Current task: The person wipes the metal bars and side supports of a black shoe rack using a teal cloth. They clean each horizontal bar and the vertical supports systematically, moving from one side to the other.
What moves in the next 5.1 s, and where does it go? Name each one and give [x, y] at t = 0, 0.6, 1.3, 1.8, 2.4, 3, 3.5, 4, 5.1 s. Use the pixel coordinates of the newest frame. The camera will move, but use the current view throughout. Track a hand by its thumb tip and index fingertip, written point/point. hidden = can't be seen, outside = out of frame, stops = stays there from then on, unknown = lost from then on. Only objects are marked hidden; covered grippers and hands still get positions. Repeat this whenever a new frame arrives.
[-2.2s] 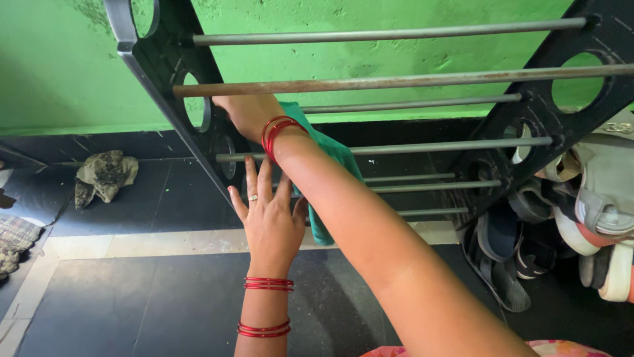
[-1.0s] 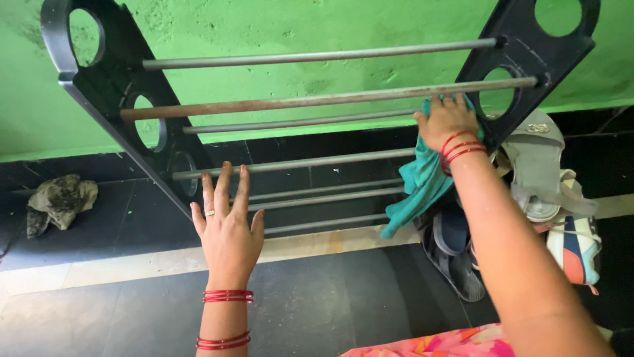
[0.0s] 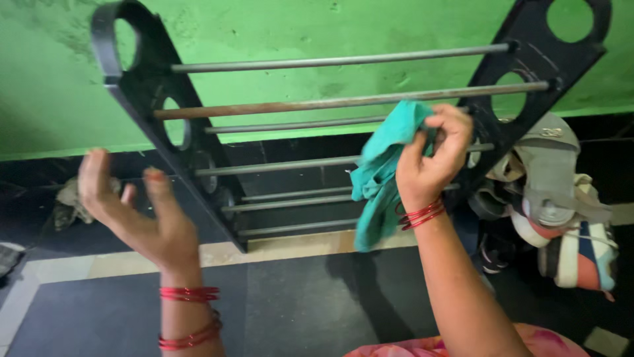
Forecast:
teal cloth: [386, 167] [197, 186] [225, 185] [327, 174] [408, 164] [431, 168] [310, 78] [274, 118] [254, 139]
left hand: [156, 174]/[107, 159] [121, 25]/[126, 3] [121, 29]/[129, 7] [115, 32]/[120, 8] [109, 36]/[116, 13] [100, 28]/[110, 11] [104, 33]/[105, 7] [111, 34]/[117, 10] [109, 38]/[114, 13]
right hand: [417, 123]/[429, 115] [164, 121]/[144, 97] [178, 115]/[199, 109] [303, 112]/[315, 102] [402, 106]/[416, 94] [442, 106]/[450, 86] outside [158, 73]/[161, 61] [192, 70]/[192, 73]

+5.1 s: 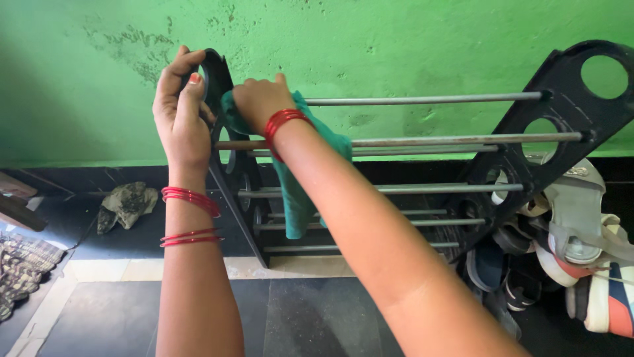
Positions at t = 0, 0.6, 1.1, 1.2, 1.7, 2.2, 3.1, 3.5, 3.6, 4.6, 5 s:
teal cloth: [294, 164] [403, 173] [478, 186] [481, 186] [480, 189] [485, 182] [465, 192] [486, 196] [488, 198] [480, 193] [485, 193]
left hand: [194, 78]/[199, 58] [187, 83]/[192, 62] [183, 88]/[191, 70] [180, 91]/[188, 72] [422, 111]/[411, 75] [428, 130]/[413, 96] [432, 129]/[414, 96] stops
right hand: [247, 100]/[245, 102] [348, 110]/[353, 105] [439, 112]/[442, 109] [451, 112]/[457, 111] [477, 104]/[478, 108] [478, 101]/[479, 99] [486, 118]/[490, 120] [526, 99]/[535, 100] [530, 105]/[537, 108] [490, 107]/[524, 112] [482, 104]/[531, 113]

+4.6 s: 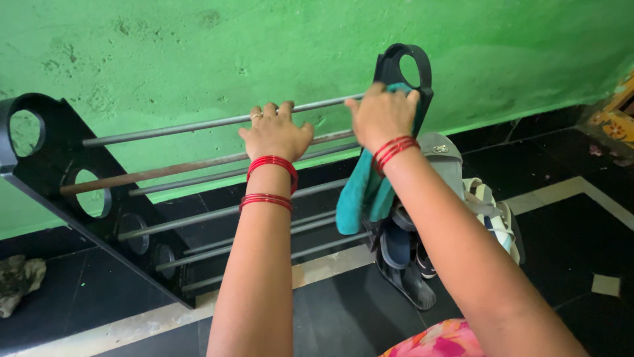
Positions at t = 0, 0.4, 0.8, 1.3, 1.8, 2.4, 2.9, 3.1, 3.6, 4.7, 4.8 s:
teal cloth: [365, 178] [365, 178] [372, 160] [376, 151] [380, 148] [376, 164] [384, 156] [389, 166] [338, 129] [386, 148] [385, 148]
left hand: [307, 127]/[287, 104] [309, 128]/[288, 105] [307, 127]/[288, 106] [306, 128]/[289, 103] [302, 126]/[287, 105] [299, 128]/[285, 107] [300, 128]/[285, 108] [306, 121]/[290, 100] [331, 64]/[313, 60] [408, 88]/[413, 65] [408, 92]/[412, 69]
right hand: [352, 103]/[380, 102] [339, 101]/[383, 102] [375, 98]/[384, 87] [402, 43]/[406, 42] [388, 45]/[387, 47] [417, 63]/[424, 40] [403, 127]/[405, 94] [398, 119]/[406, 108] outside [422, 33]/[396, 43] [422, 34]/[396, 42]

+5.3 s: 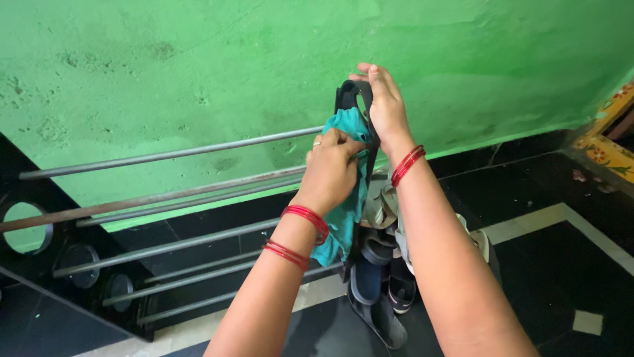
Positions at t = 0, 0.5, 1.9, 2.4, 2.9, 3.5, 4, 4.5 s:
teal cloth: [347, 193] [343, 181] [366, 185] [391, 217] [385, 217] [364, 165] [371, 159] [372, 212]
left hand: [352, 161]/[366, 146] [354, 168]/[354, 159] [328, 83]/[337, 70] [331, 86]/[336, 72] [314, 119]/[301, 93] [296, 142]/[267, 127] stops
right hand: [378, 68]/[361, 68] [361, 177]/[354, 163] [381, 100]/[346, 96] [371, 171]/[355, 162] [357, 224]/[362, 215] [355, 128]/[370, 113] [351, 164]/[368, 155] [375, 216]/[377, 226]

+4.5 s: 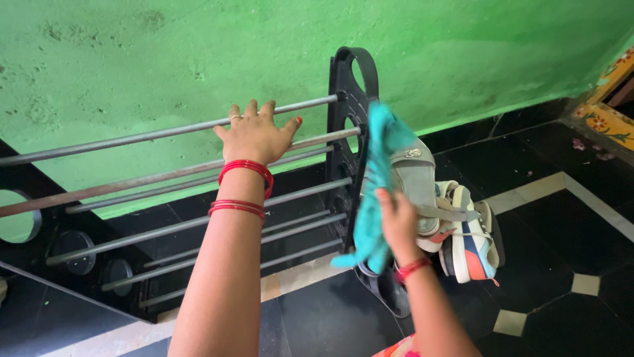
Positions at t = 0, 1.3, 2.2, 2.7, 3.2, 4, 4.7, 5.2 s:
teal cloth: [374, 188] [329, 192] [331, 191] [328, 211] [330, 223] [131, 246] [330, 194] [246, 241]
left hand: [298, 120]/[269, 102] [297, 122]/[269, 102] [295, 121]/[269, 104] [304, 165]/[298, 133] [133, 286]/[49, 286] [86, 302]/[82, 280] [98, 295]/[84, 282] [95, 296]/[78, 281]
right hand: [378, 193]/[380, 202] [345, 182]/[355, 168] [351, 173]/[361, 159] [339, 198]/[347, 187] [339, 225]/[341, 213] [56, 249]/[70, 248] [328, 192]/[324, 177] [210, 254]/[201, 244]

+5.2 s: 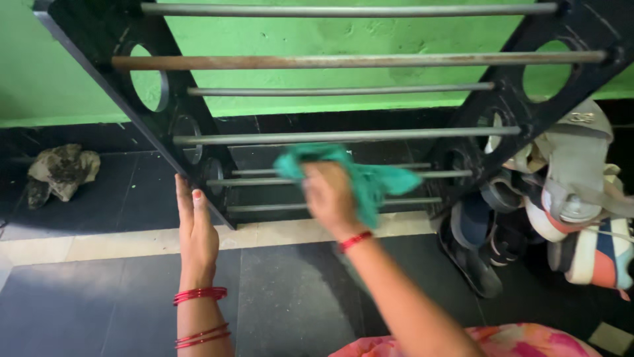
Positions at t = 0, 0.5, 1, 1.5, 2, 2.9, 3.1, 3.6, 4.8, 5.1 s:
teal cloth: [352, 177] [296, 178] [453, 184] [334, 210] [294, 203] [337, 194] [268, 168] [279, 174] [315, 188] [395, 205]
left hand: [198, 190]/[178, 172] [189, 187]/[182, 168] [255, 190]/[203, 165] [281, 219]/[261, 176] [264, 226]/[268, 176] [283, 218]/[283, 176] [278, 217]/[285, 176] [303, 215]/[291, 177] stops
right hand: [310, 180]/[304, 167] [255, 187]/[242, 167] [424, 197]/[432, 175] [310, 227]/[311, 215] [262, 210]/[262, 200] [344, 183]/[345, 172] [271, 177]/[269, 163] [263, 186]/[263, 168] [323, 207]/[314, 190] [402, 219]/[398, 200]

